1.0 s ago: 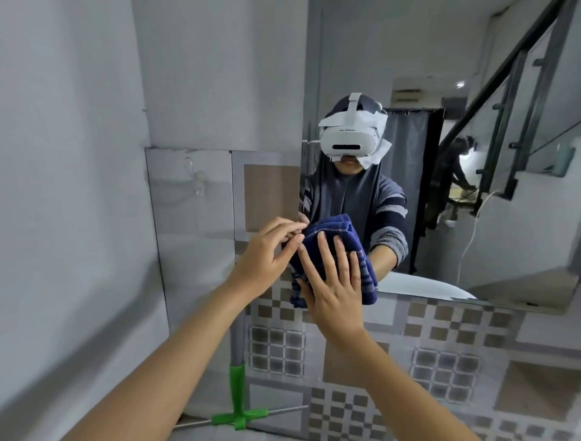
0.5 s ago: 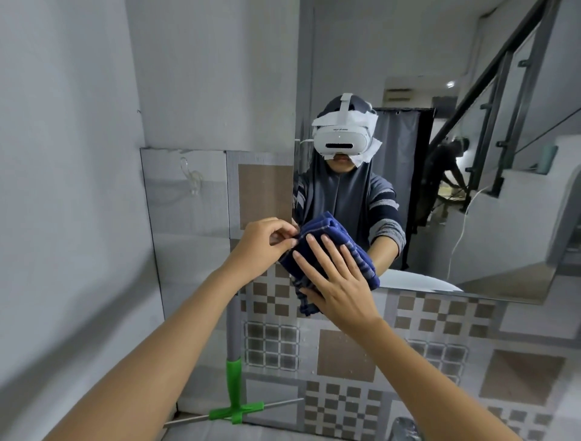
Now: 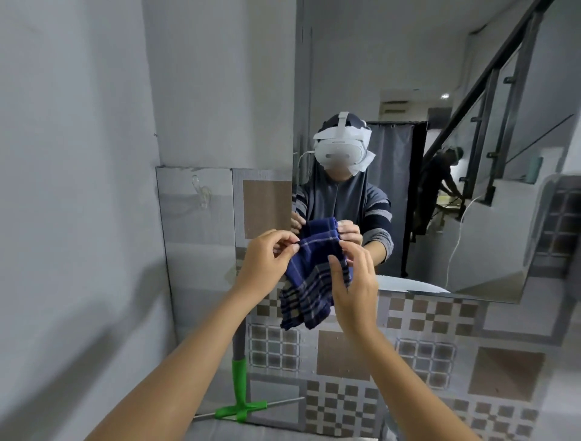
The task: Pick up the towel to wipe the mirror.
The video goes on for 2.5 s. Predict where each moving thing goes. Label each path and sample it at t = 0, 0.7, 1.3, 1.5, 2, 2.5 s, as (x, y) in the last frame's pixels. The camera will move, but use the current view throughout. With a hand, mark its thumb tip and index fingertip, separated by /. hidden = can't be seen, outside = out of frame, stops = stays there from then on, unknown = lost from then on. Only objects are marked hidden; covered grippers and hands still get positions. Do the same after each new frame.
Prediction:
blue plaid towel: (312, 273) (243, 341) (226, 316) (216, 259) (203, 213) (198, 223)
left hand: (297, 243)/(299, 240) (228, 295)/(243, 282) (204, 284)/(210, 276) (187, 218)/(191, 210) (182, 166)/(187, 163) (179, 185)/(186, 174)
right hand: (332, 255)/(337, 241) (248, 285)/(239, 283) (241, 259)/(234, 261) (228, 212)/(223, 212) (222, 167)/(215, 171) (198, 182)/(208, 175)

